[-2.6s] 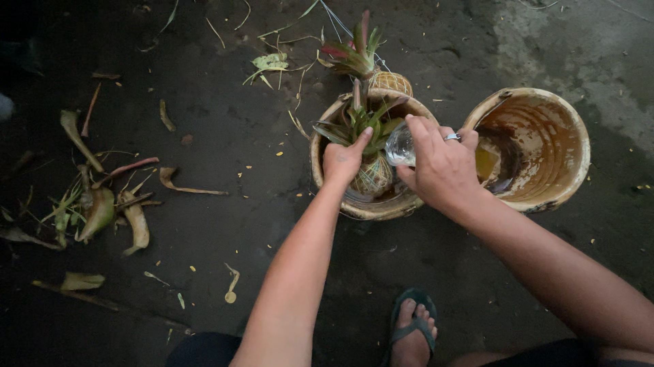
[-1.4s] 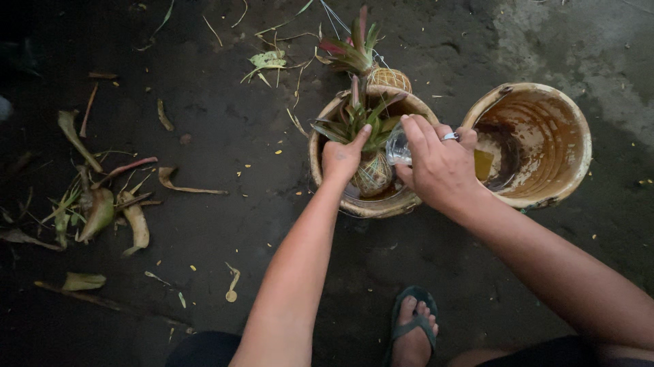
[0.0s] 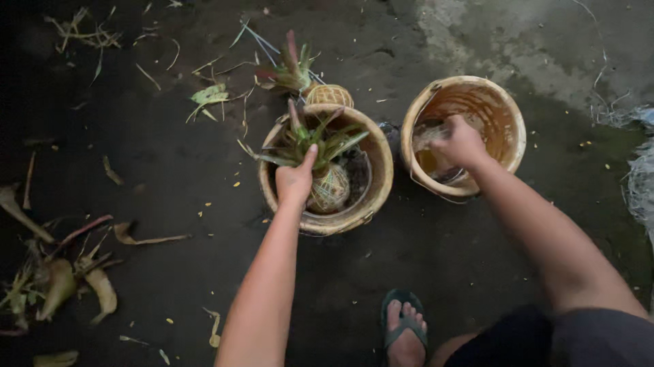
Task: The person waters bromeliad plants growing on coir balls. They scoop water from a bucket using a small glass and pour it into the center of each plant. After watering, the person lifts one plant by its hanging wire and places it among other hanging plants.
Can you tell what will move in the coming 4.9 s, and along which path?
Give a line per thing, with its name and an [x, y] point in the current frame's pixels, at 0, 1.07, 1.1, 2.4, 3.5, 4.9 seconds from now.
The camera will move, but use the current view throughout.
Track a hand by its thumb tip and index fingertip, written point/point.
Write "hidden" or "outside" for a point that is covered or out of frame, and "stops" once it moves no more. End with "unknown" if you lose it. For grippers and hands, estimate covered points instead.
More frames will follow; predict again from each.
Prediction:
green bromeliad on coir ball: [325, 175] [327, 170] [326, 170] [324, 181] [312, 170] [317, 148]
small clear cup: [433, 143] [447, 125] [440, 130] [354, 165] [381, 147] [431, 166]
left hand: [314, 150]/[309, 169] [322, 157]/[316, 155] [322, 156]/[316, 152] [323, 153]/[314, 150] [306, 149]/[303, 144] [296, 123]/[285, 111]
right hand: [431, 147]/[446, 120] [428, 147]/[453, 118] [425, 152]/[449, 119] [344, 189]/[348, 144] [359, 169]/[383, 124] [486, 155]/[518, 136]

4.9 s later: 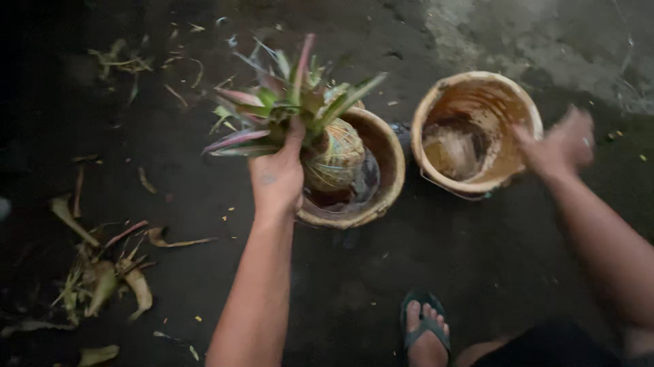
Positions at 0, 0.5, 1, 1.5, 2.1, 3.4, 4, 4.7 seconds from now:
green bromeliad on coir ball: [322, 141] [310, 130] [312, 149] [278, 191] [298, 181] [323, 129] [293, 138] [321, 144]
red bromeliad on coir ball: [342, 94] hidden hidden hidden hidden hidden [309, 104] outside
tan bucket with orange-stained interior: [476, 133] [493, 133] [406, 256] [250, 308] [202, 267] [214, 218] stops
left hand: [297, 116]/[288, 104] [269, 66]/[274, 57] [239, 77]/[251, 107] [214, 110]/[227, 107] [270, 150]/[270, 135] [320, 139]/[309, 115] [289, 143]/[273, 133] [335, 151]/[298, 144]
right hand: [518, 138]/[556, 115] [542, 147]/[539, 151] [495, 227]/[487, 226] [297, 300]/[294, 287] [247, 274]/[252, 264] [390, 92]/[379, 93] [315, 119]/[321, 99] outside

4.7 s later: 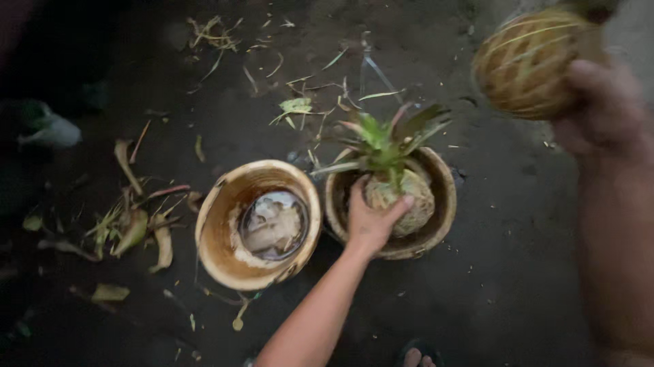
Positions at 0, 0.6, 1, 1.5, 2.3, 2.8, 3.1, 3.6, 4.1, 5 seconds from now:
green bromeliad on coir ball: [396, 186] [415, 189] [408, 195] [409, 200] [425, 166] [464, 151] [450, 149] [443, 141] [433, 129] [430, 139]
red bromeliad on coir ball: [536, 63] [226, 216] [238, 232] [254, 211] stops
left hand: [411, 199]/[369, 174] [429, 205]/[390, 183] [424, 204]/[385, 189] [423, 208]/[388, 190] [420, 164]/[390, 153] [451, 171]/[425, 108] [455, 148]/[419, 117] [442, 143]/[392, 110] [436, 139]/[383, 107] [432, 145]/[374, 113]
right hand: [574, 75]/[547, 52] [234, 217]/[271, 183] [282, 245]/[261, 213] [297, 220]/[302, 211] [457, 183]/[471, 141] [496, 197]/[498, 113] [473, 190]/[483, 127] [469, 173]/[477, 118] [444, 168]/[471, 115] [438, 183]/[468, 122]

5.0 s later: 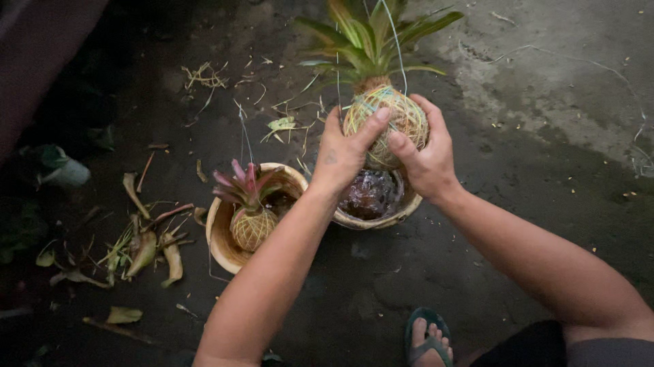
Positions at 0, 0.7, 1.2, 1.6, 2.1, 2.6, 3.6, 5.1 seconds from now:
green bromeliad on coir ball: [384, 114] [387, 118] [387, 116] [386, 116] [387, 117] [387, 115] [400, 103] [404, 111]
left hand: [384, 113]/[339, 108] [388, 115]/[348, 105] [387, 113]/[342, 107] [385, 113]/[340, 106] [386, 114]/[342, 106] [387, 113]/[339, 104] [400, 112]/[341, 89] [406, 126]/[341, 95]
right hand: [394, 141]/[412, 97] [398, 142]/[418, 99] [398, 140]/[416, 98] [396, 141]/[415, 98] [396, 142]/[415, 99] [400, 140]/[417, 92] [418, 144]/[438, 77] [422, 162]/[447, 86]

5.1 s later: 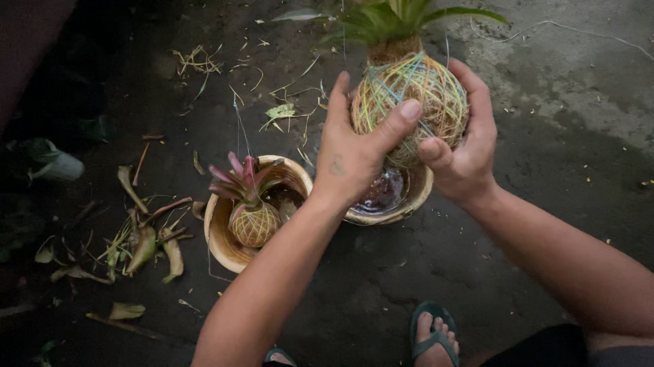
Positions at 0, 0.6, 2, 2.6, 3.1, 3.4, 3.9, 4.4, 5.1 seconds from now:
green bromeliad on coir ball: [409, 97] [403, 99] [393, 112] [396, 108] [376, 139] [415, 97] [382, 128] [384, 122] [380, 145]
left hand: [411, 112]/[342, 81] [402, 113]/[339, 86] [397, 120]/[337, 101] [399, 121]/[334, 94] [380, 136]/[338, 134] [421, 113]/[339, 68] [385, 126]/[338, 124] [386, 125]/[334, 119] [386, 137]/[352, 136]
right hand: [428, 150]/[453, 70] [423, 149]/[444, 75] [409, 150]/[425, 88] [410, 151]/[434, 76] [385, 159]/[399, 123] [439, 151]/[460, 53] [393, 151]/[402, 109] [394, 151]/[408, 103] [389, 164]/[403, 123]

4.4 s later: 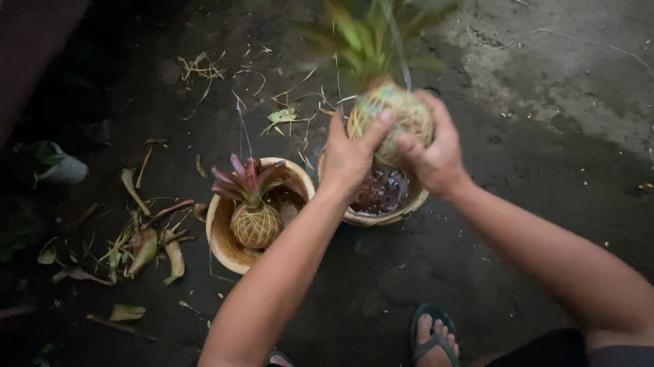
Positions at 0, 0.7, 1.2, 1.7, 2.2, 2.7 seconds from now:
green bromeliad on coir ball: [389, 112] [385, 136] [383, 126] [409, 12] hidden hidden
left hand: [392, 116]/[338, 109] [392, 128]/[356, 127] [383, 132]/[342, 122] [427, 35]/[351, 24] outside outside
right hand: [400, 142]/[414, 93] [394, 155]/[409, 114] [400, 152]/[422, 115] [465, 36]/[438, 24] unknown

